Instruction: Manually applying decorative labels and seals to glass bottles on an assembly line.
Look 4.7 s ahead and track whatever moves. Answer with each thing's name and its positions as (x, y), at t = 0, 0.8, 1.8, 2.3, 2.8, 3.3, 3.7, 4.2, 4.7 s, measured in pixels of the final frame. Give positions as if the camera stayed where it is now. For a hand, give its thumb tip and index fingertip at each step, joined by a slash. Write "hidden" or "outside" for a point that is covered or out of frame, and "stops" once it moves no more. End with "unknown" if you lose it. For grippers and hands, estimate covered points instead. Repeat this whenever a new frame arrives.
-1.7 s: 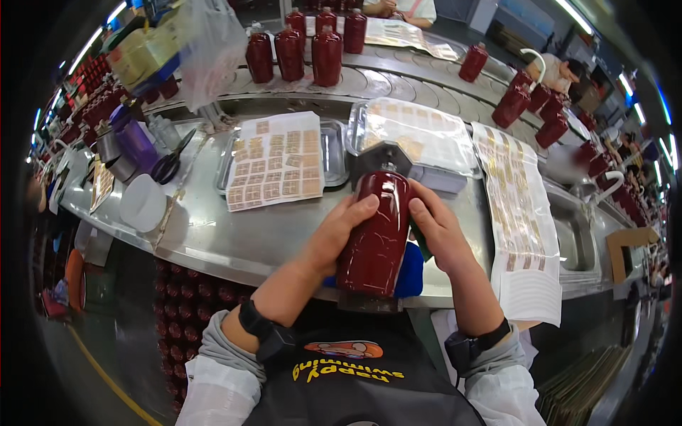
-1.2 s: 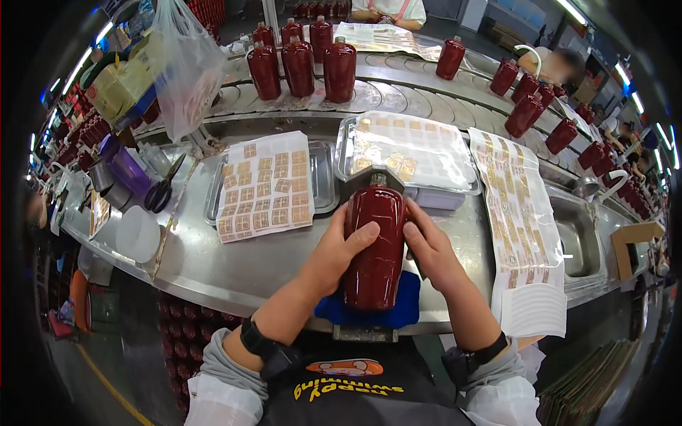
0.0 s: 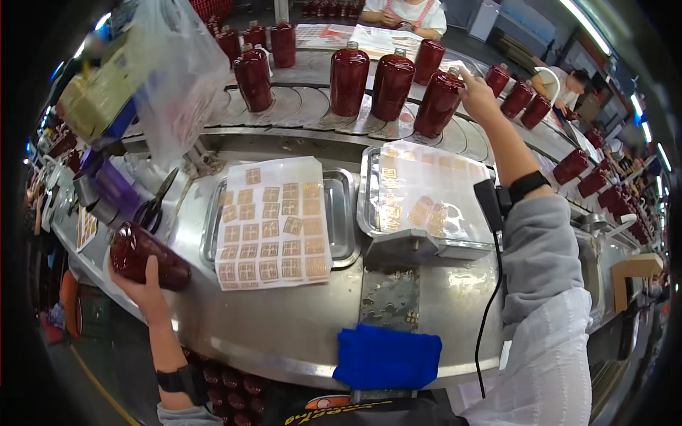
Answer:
dark red glass bottle: (439, 103) (495, 128) (381, 282) (386, 293) (378, 306) (382, 290) (379, 279) (369, 283) (366, 290)
gold character decal: hidden hidden (436, 226) (440, 217) (461, 226) (489, 238) (425, 305) (414, 300) (414, 300)
left hand: (148, 257)/(113, 249) (273, 302)/(249, 234) (416, 304)/(402, 274) (401, 372)/(393, 305) (390, 383)/(384, 313) (390, 367)/(378, 310) (389, 367)/(372, 300) (407, 313)/(371, 256) (409, 317)/(372, 258)
right hand: (461, 89)/(460, 71) (556, 116)/(558, 118) (434, 283)/(431, 253) (455, 217)/(442, 207) (483, 194)/(490, 194) (505, 233)/(511, 230) (433, 287)/(443, 279) (416, 285)/(432, 276) (412, 282)/(433, 274)

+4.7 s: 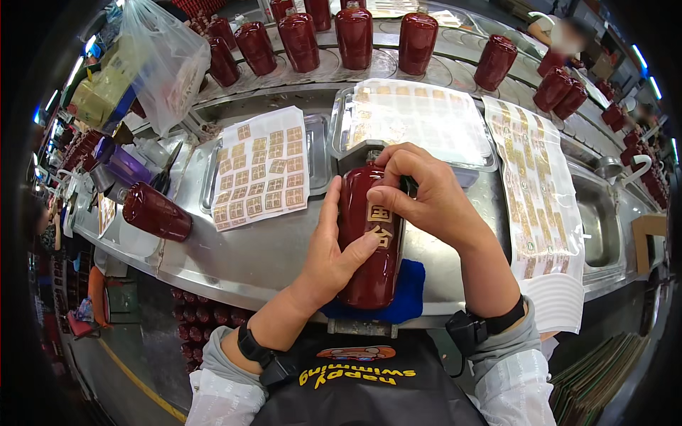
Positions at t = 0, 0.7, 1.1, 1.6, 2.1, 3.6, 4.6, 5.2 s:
left hand: (374, 236)/(341, 182) (374, 236)/(342, 179) (364, 200)/(345, 167) (369, 184)/(364, 166) (371, 185)/(366, 167) (378, 216)/(384, 173) (365, 194)/(372, 171) (369, 186)/(365, 169)
right hand: (373, 197)/(397, 189) (388, 173)/(398, 167) (393, 203)/(408, 168) (389, 190)/(393, 175) (386, 191)/(392, 177) (399, 186)/(390, 178) (400, 193)/(402, 167) (411, 190)/(413, 170)

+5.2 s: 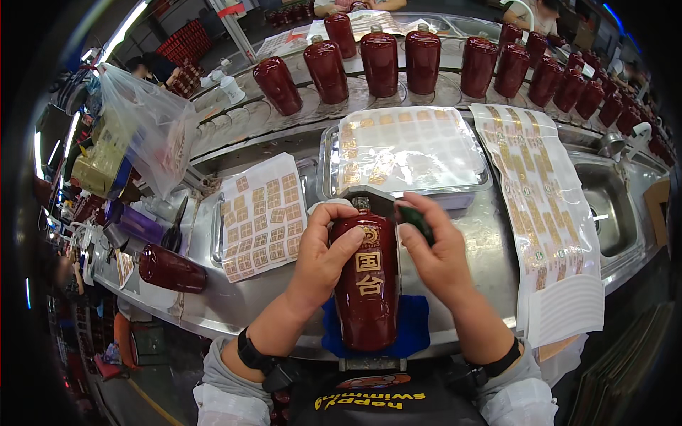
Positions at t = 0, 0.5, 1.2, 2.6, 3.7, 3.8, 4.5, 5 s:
green squeegee: (415, 223) (415, 252) (412, 251) hidden hidden hidden hidden hidden
left hand: (358, 231)/(353, 214) (359, 233)/(354, 213) (362, 234)/(352, 211) (356, 266)/(354, 228) (357, 228)/(353, 215) (357, 228)/(353, 215) (358, 224)/(354, 215) (356, 222)/(355, 216)
right hand: (400, 228)/(402, 206) (410, 231)/(406, 224) (407, 229)/(401, 219) (407, 265)/(386, 228) (404, 266)/(375, 235) (404, 265)/(376, 233) stops

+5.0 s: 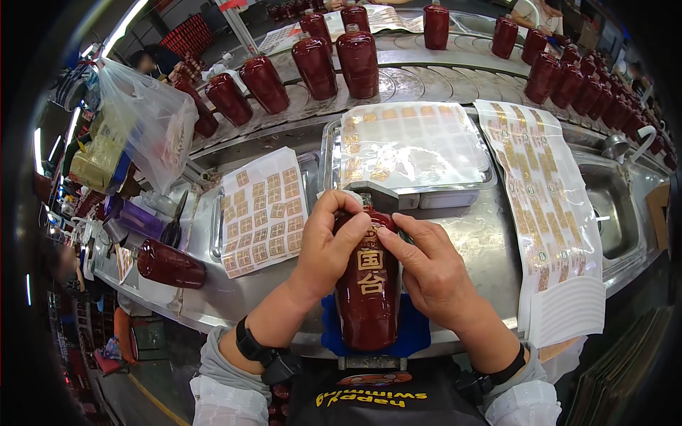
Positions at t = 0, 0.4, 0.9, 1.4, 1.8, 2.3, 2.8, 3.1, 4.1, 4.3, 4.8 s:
green squeegee: hidden hidden (409, 216) (418, 204) (429, 259) (414, 298) hidden hidden (413, 259) stops
left hand: (359, 219)/(358, 213) (353, 233)/(355, 212) (360, 290)/(359, 246) (350, 264)/(354, 221) (359, 288)/(361, 241) (367, 307)/(370, 253) (373, 328)/(376, 268) (373, 340)/(374, 281) (369, 333)/(365, 280) (370, 330)/(364, 276) (382, 301)/(369, 242)
right hand: (407, 264)/(383, 229) (406, 264)/(381, 231) (409, 213)/(413, 193) (415, 210)/(416, 197) (426, 254)/(430, 238) (411, 285)/(405, 273) (424, 263)/(400, 230) (413, 267)/(378, 236) (413, 256)/(412, 227) (409, 239)/(411, 224) (409, 239)/(408, 229)

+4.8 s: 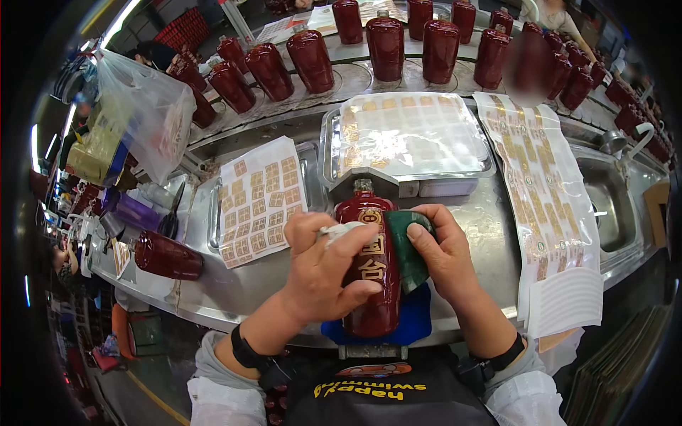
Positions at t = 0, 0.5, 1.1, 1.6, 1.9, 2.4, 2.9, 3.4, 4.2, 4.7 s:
green squeegee: (409, 245) (419, 241) (422, 209) (386, 288) (388, 335) (411, 264) (409, 268) (403, 265) (409, 265) (409, 265)
left hand: (384, 287)/(371, 227) (389, 292)/(382, 239) (380, 270)/(384, 224) (340, 221)/(352, 188) (340, 247)/(344, 203) (366, 309)/(372, 266) (379, 309)/(382, 273) (354, 301)/(355, 267) (378, 273)/(374, 233) (346, 270)/(344, 237)
right hand: (410, 226)/(409, 216) (420, 225)/(419, 208) (415, 198)/(418, 174) (405, 277)/(390, 271) (399, 318)/(386, 307) (409, 254)/(408, 249) (410, 252)/(404, 251) (401, 252)/(404, 246) (410, 248)/(409, 249) (409, 249)/(406, 250)

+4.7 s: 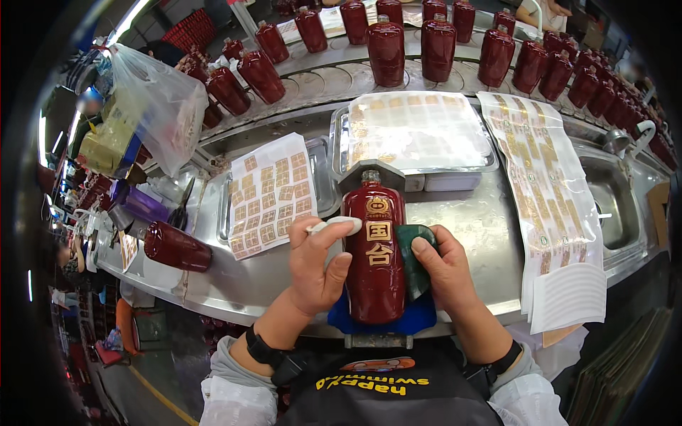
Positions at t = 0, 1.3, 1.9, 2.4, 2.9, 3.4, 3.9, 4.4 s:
dark red glass bottle: (374, 252) (377, 252) (369, 250) (359, 255) (360, 255) (358, 257) (362, 257) (379, 251)
gold character decal: (379, 230) (380, 226) (356, 226) (344, 235) (342, 237) (339, 237) (350, 236) (377, 225)
green squeegee: (415, 256) (420, 230) hidden hidden hidden hidden hidden hidden
gold band decal with green seal: hidden hidden (568, 207) (568, 207) (549, 166) (568, 159) (565, 144) (494, 184)
left hand: (353, 257)/(352, 225) (385, 326)/(388, 274) (368, 312)/(326, 252) (358, 318)/(318, 258) (355, 324)/(313, 259) (352, 322)/(310, 259) (364, 311)/(329, 258) (385, 314)/(349, 255)
right hand: (414, 239)/(412, 241) (412, 244)/(416, 231) (582, 222)/(573, 202) (569, 171)/(553, 157) (565, 171)/(551, 157) (581, 177)/(580, 174) (582, 147)/(587, 150) (544, 134)/(561, 126)

